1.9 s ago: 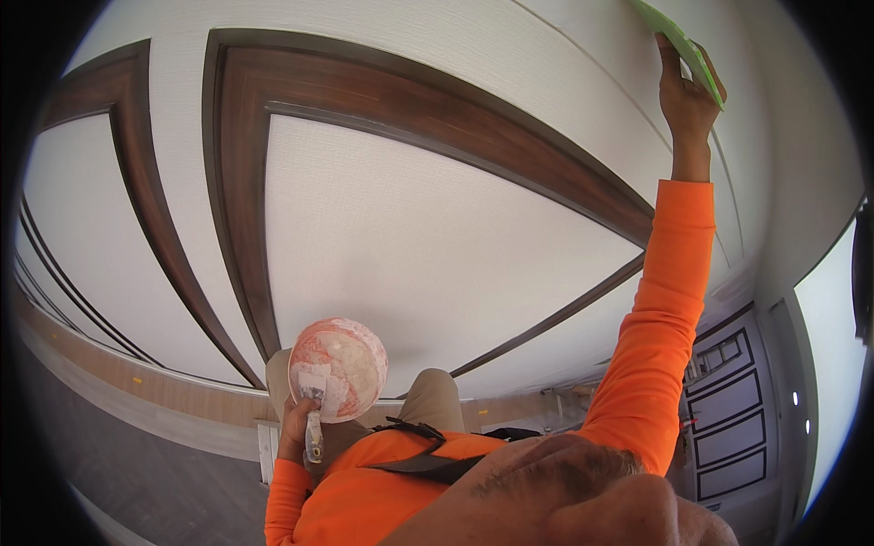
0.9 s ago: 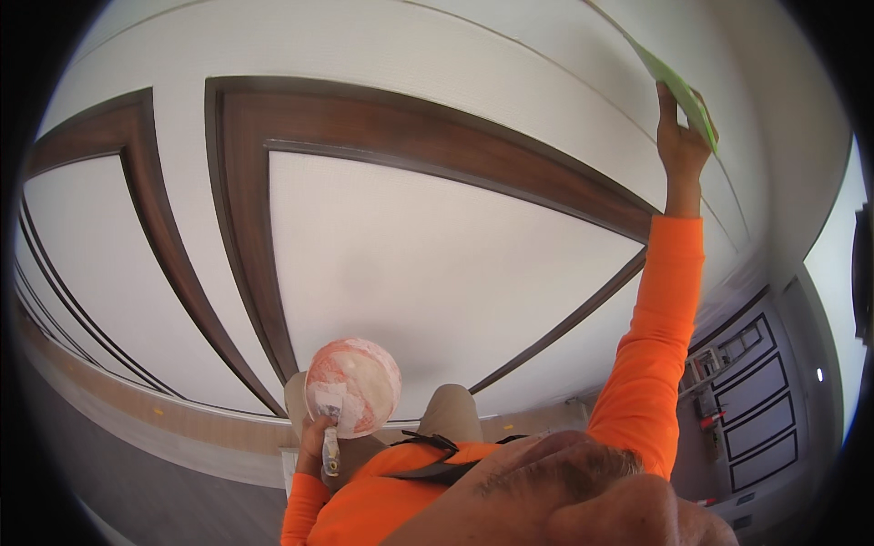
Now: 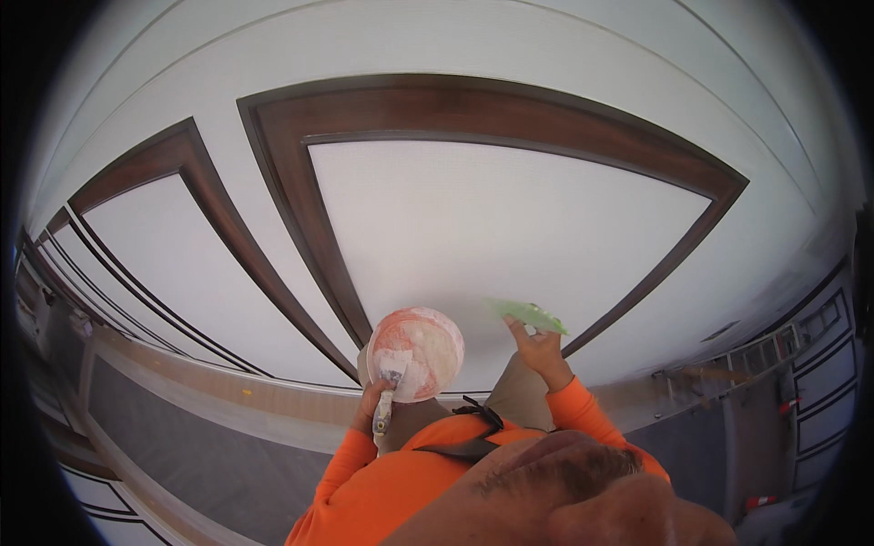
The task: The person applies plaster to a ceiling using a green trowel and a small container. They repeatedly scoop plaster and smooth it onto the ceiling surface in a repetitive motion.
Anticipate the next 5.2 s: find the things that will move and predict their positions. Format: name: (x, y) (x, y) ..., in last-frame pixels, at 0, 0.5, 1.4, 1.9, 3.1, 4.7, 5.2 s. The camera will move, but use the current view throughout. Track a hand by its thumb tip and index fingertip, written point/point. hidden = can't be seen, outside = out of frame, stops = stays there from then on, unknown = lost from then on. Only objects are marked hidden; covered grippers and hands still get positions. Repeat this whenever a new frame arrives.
green plastic trowel: (527, 315) (543, 293) (530, 318) (493, 311) (497, 334) (479, 359) (488, 345)
right hand: (507, 320)/(507, 312) (522, 299)/(521, 291) (509, 322)/(509, 316) (484, 325)/(484, 320) (493, 344)/(490, 344) (485, 353)/(469, 347) (489, 338)/(479, 329)

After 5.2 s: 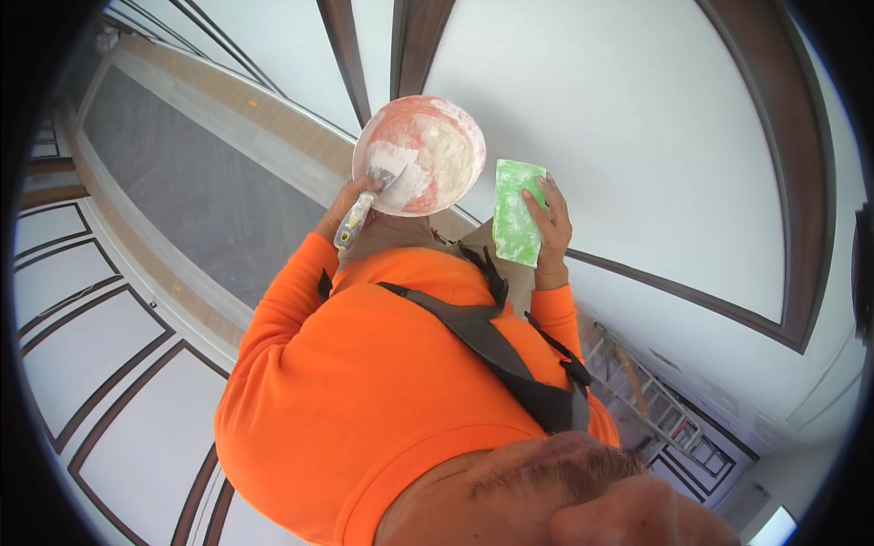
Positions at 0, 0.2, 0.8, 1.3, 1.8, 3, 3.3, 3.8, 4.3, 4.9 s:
green plastic trowel: (519, 212) (543, 206) hidden hidden hidden hidden hidden hidden hidden hidden
right hand: (525, 204)/(524, 189) (550, 192)/(557, 178) unknown

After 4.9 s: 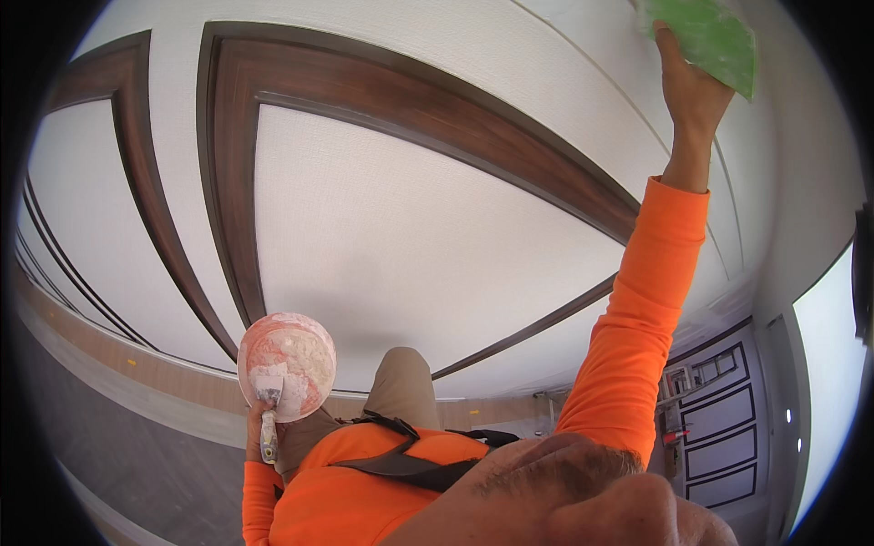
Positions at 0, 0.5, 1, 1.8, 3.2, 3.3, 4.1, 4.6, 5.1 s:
green plastic trowel: (703, 38) (704, 47) (713, 45) (461, 270) (317, 336) (315, 339) (318, 339) (412, 303) (728, 40)
right hand: (670, 31)/(690, 14) (673, 38)/(687, 23) (670, 26)/(689, 10) (427, 276)/(430, 265) (317, 358)/(327, 356) (315, 360)/(329, 360) (323, 357)/(323, 350) (391, 299)/(396, 279) (697, 38)/(698, 66)

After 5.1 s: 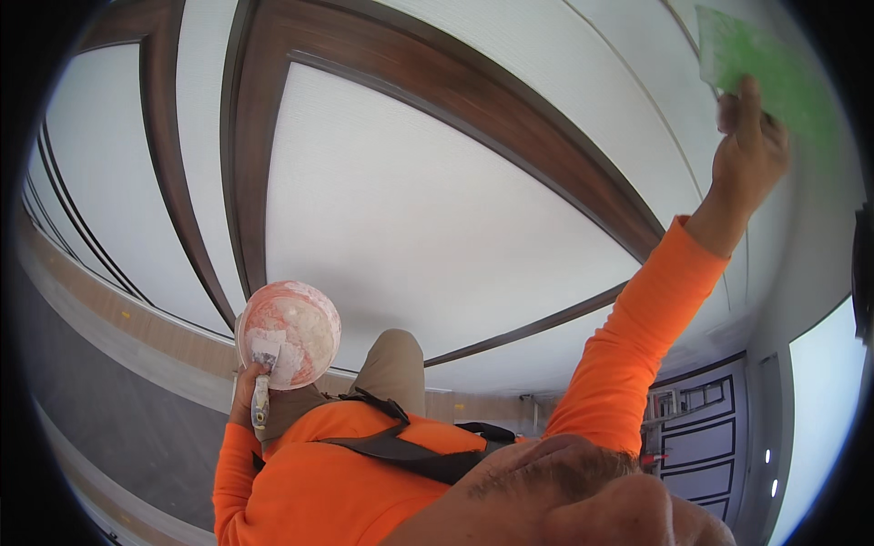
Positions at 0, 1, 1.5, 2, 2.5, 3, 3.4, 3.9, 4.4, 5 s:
green plastic trowel: (765, 79) (718, 29) (721, 29) (731, 43) (729, 39) (735, 58) (729, 46) (731, 54) (730, 61) (735, 70)
right hand: (737, 72)/(733, 98) (710, 35)/(708, 55) (709, 34)/(709, 54) (717, 42)/(719, 63) (699, 34)/(707, 59) (708, 47)/(710, 60) (695, 33)/(696, 47) (698, 37)/(694, 48) (697, 44)/(693, 54) (703, 52)/(697, 61)

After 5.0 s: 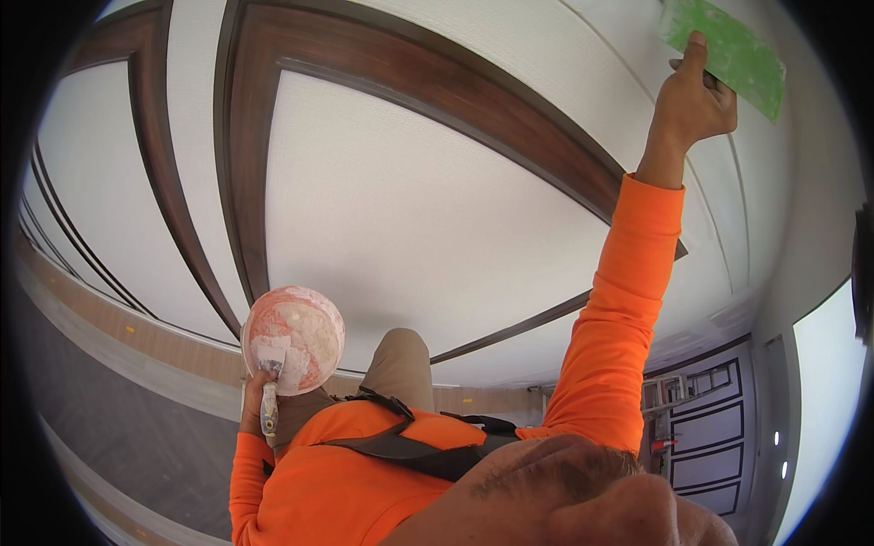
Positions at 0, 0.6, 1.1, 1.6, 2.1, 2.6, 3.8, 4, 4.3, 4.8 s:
green plastic trowel: (725, 53) (726, 58) (723, 61) (721, 61) (722, 62) (611, 193) (393, 329) (376, 320) (381, 330) (393, 351)
right hand: (692, 36)/(687, 45) (691, 39)/(688, 46) (691, 43)/(686, 50) (689, 45)/(685, 50) (693, 47)/(689, 54) (585, 196)/(586, 189) (388, 340)/(387, 335) (369, 330)/(368, 328) (375, 339)/(375, 335) (380, 361)/(378, 349)

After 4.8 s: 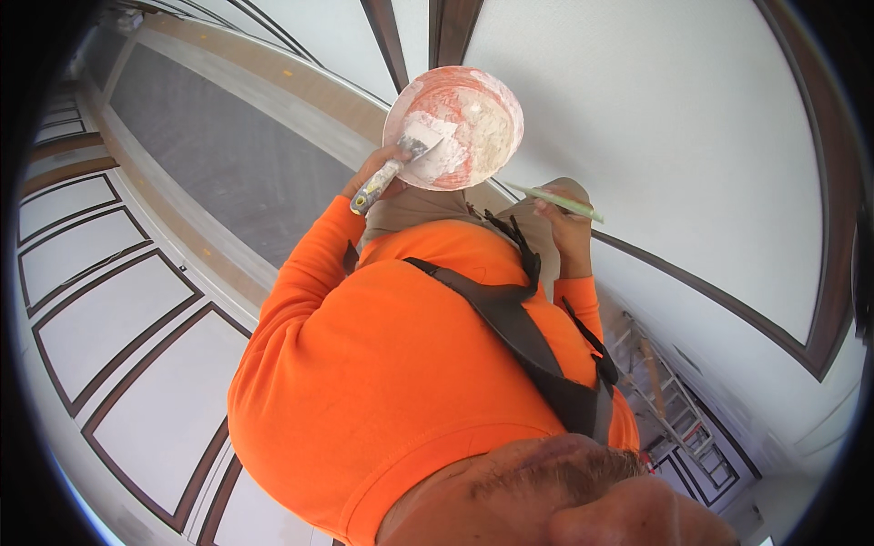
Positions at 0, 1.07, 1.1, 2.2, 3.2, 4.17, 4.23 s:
green plastic trowel: (556, 202) (548, 162) (546, 161) (564, 194) hidden hidden hidden
right hand: (536, 203)/(542, 190) (533, 171)/(539, 157) (532, 170)/(537, 156) (546, 204)/(555, 189) unknown

